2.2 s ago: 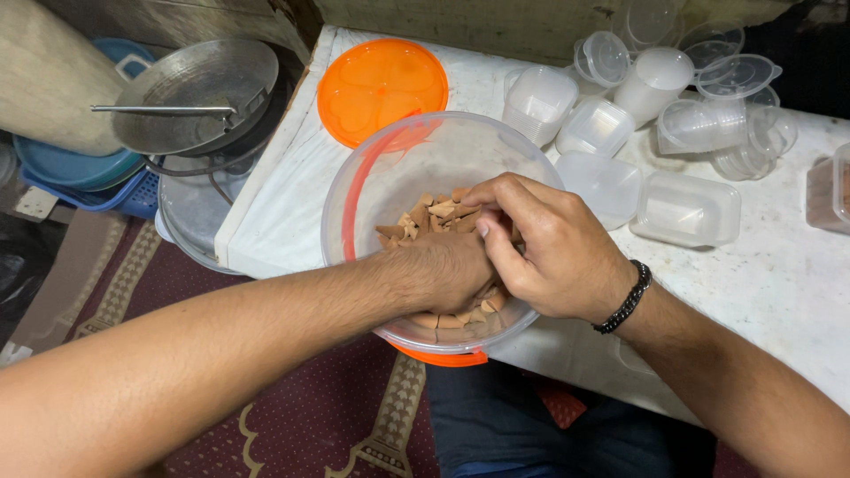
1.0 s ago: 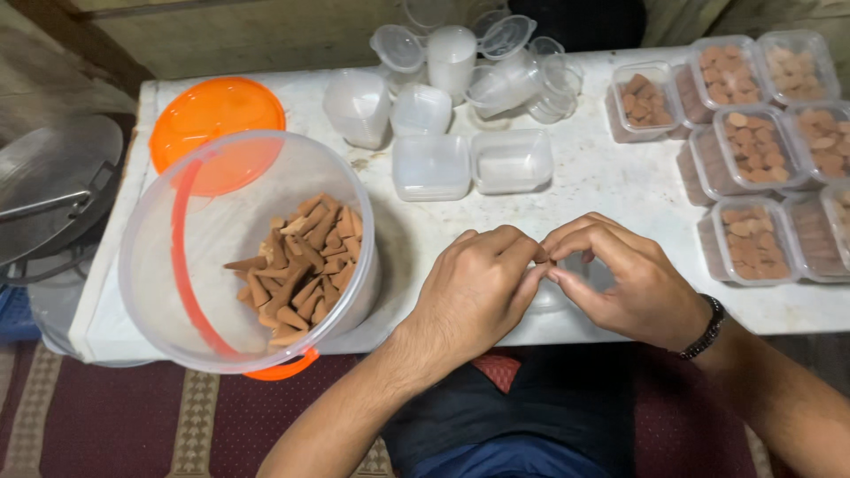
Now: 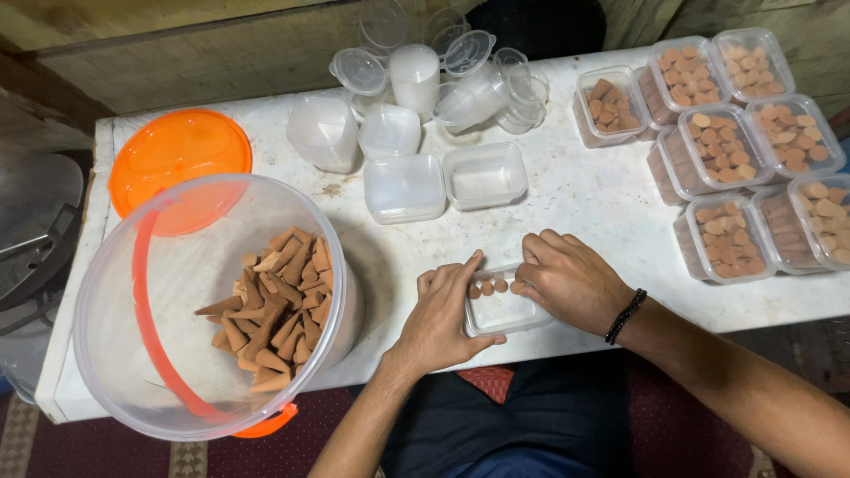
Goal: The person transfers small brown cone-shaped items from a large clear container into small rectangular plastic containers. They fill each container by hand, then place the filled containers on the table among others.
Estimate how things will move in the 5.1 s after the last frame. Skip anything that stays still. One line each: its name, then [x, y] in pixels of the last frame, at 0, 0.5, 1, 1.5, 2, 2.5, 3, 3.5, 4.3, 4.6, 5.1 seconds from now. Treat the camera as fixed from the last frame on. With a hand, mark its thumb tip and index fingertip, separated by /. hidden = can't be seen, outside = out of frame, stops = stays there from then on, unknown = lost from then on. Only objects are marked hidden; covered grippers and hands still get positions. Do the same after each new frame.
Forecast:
left hand: [502, 342]/[480, 253] [499, 339]/[480, 253] [499, 340]/[480, 254] [498, 338]/[479, 254] [503, 372]/[472, 253] outside/[353, 474] [250, 361]/[266, 381] [262, 371]/[315, 377] [283, 350]/[285, 356] [240, 322]/[248, 315] [464, 343]/[463, 327]
right hand: [526, 290]/[534, 286] [526, 288]/[535, 284] [521, 283]/[528, 279] [526, 285]/[530, 278] [520, 285]/[530, 268] [390, 288]/[386, 281] [203, 265]/[214, 275] [228, 262]/[216, 249] [227, 259]/[220, 246] [241, 251]/[225, 227] [494, 238]/[486, 219]

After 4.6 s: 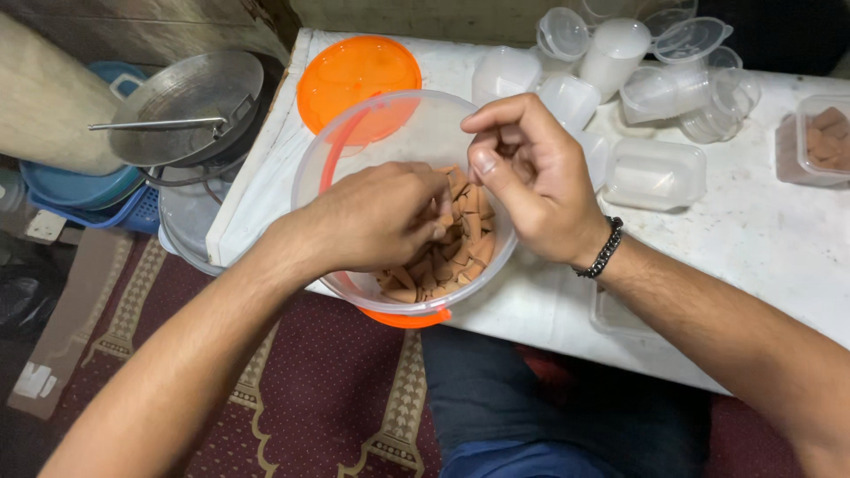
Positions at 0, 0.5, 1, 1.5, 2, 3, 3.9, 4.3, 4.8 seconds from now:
small brown cone: hidden [670, 300] [670, 308] [629, 300] [603, 296] stops
left hand: [427, 222]/[434, 219] [669, 305]/[665, 292] [661, 315]/[683, 238] [618, 353]/[611, 226] [603, 332]/[604, 236] [602, 337]/[605, 238] [598, 334]/[599, 244] stops
right hand: [480, 153]/[473, 128] [712, 221]/[704, 201] [684, 312]/[680, 312] [640, 300]/[647, 300] [613, 297]/[612, 295] [626, 296]/[629, 289] [608, 301]/[617, 296] stops

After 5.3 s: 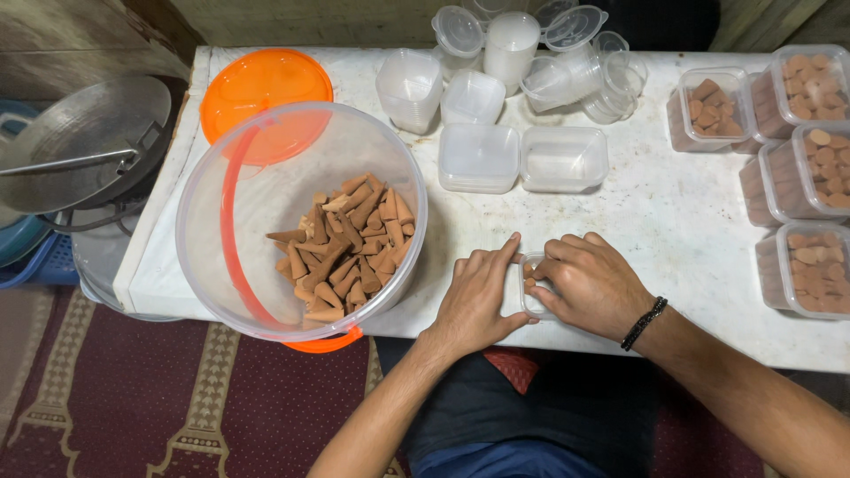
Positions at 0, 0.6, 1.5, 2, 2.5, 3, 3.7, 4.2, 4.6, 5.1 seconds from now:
small brown cone: hidden hidden hidden hidden hidden hidden [322, 260] [564, 316] [581, 278] [556, 285]
left hand: [529, 321]/[516, 236] [513, 374]/[515, 308] [327, 293]/[346, 312] [325, 308]/[364, 307] [367, 295]/[385, 279] [356, 294]/[367, 290] [302, 278]/[305, 252] [541, 322]/[540, 316] [565, 284]/[569, 273] [542, 328]/[535, 237]
right hand: [538, 290]/[542, 280] [519, 268]/[525, 264] [327, 210]/[340, 207] [325, 214]/[334, 207] [326, 217]/[337, 202] [329, 212]/[338, 200] [402, 249]/[396, 237] [582, 304]/[557, 293] [598, 293]/[590, 272] [562, 289]/[567, 283]

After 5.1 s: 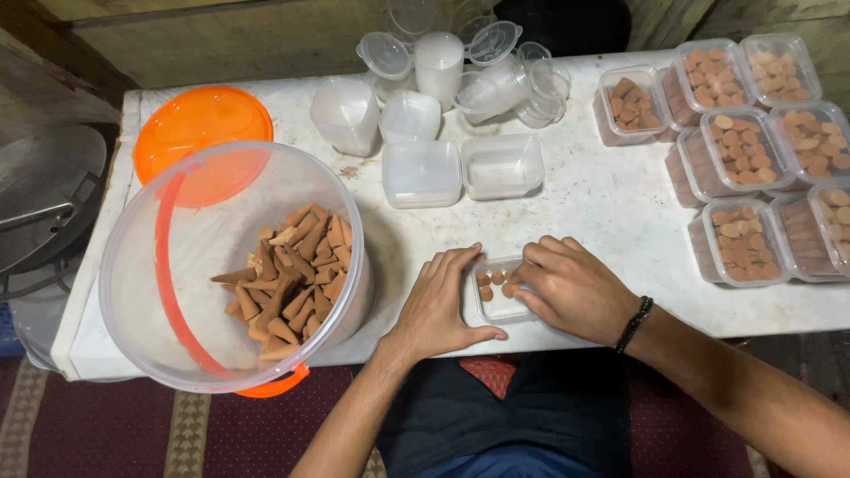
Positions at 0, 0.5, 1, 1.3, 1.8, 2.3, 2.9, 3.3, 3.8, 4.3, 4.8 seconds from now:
large clear bucket with orange handle: [234, 267] [234, 267] [234, 267] [234, 267] [234, 267] [234, 267] [240, 269] [250, 273] [261, 271] stops
left hand: [501, 334]/[482, 247] [492, 325]/[482, 241] [493, 325]/[482, 242] [493, 325]/[481, 243] [489, 348]/[468, 247] [367, 424]/[378, 377] [240, 298]/[239, 299] [286, 292]/[302, 293] [272, 268]/[326, 243] [300, 297]/[311, 315] [333, 301]/[351, 308]
right hand: [516, 293]/[521, 286] [503, 294]/[513, 289] [511, 296]/[514, 288] [514, 296]/[518, 287] [512, 300]/[505, 279] [395, 264]/[386, 267] [287, 229]/[265, 214] [316, 228]/[304, 211] [328, 229]/[320, 210] [319, 239]/[309, 212] [312, 243]/[301, 217]

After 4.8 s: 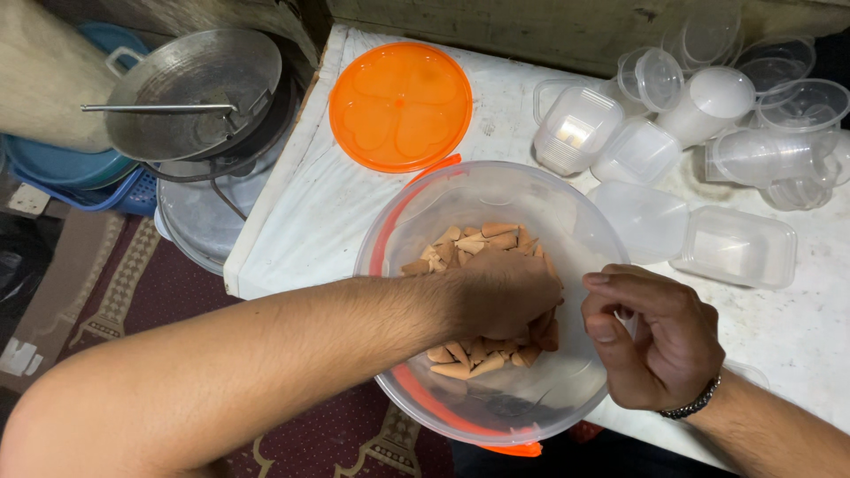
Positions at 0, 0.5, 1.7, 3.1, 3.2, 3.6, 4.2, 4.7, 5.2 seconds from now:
small brown cone: hidden hidden outside [697, 388] [696, 387] [697, 388] [689, 384] [690, 384] hidden
left hand: [526, 341]/[543, 355] [503, 303]/[540, 317] outside [691, 449]/[731, 339] [688, 449]/[731, 340] [684, 445]/[729, 341] [689, 452]/[730, 344] [687, 448]/[729, 344] outside/[826, 457]
right hand: [597, 319]/[593, 285] [596, 309]/[595, 278] outside [707, 394]/[706, 388] [706, 394]/[705, 386] [713, 403]/[713, 394] [709, 395]/[706, 388] [710, 394]/[705, 387] [754, 428]/[772, 415]

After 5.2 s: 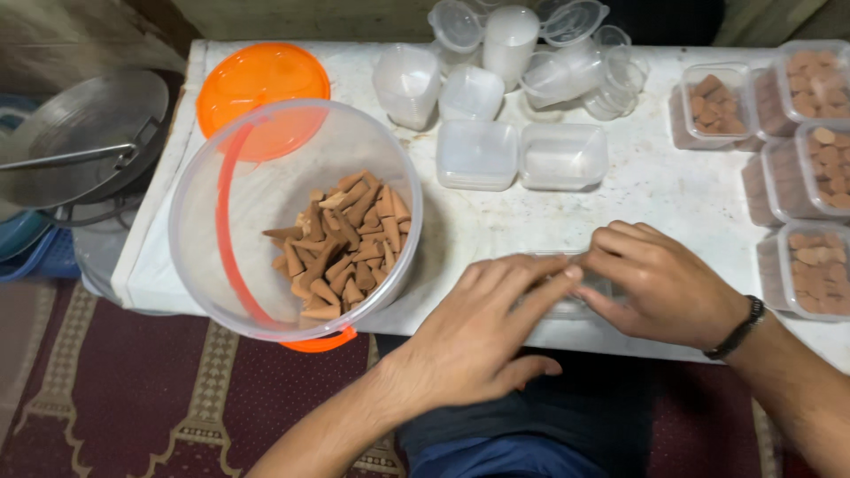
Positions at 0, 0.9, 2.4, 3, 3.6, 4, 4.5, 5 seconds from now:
small brown cone: hidden hidden hidden [565, 272] [603, 256] [603, 271] [576, 286] [576, 287]
left hand: [559, 368]/[577, 272] [354, 277]/[365, 267] [352, 232]/[341, 239] [569, 289]/[535, 283] [588, 271]/[592, 238] [569, 331]/[555, 235] [561, 327]/[559, 236] [561, 326]/[560, 236]
right hand: [575, 290]/[585, 274] [350, 203]/[328, 185] [358, 205]/[337, 176] [582, 268]/[562, 253] [617, 275]/[621, 255] [618, 280]/[608, 265] [579, 283]/[587, 282] [580, 287]/[585, 285]

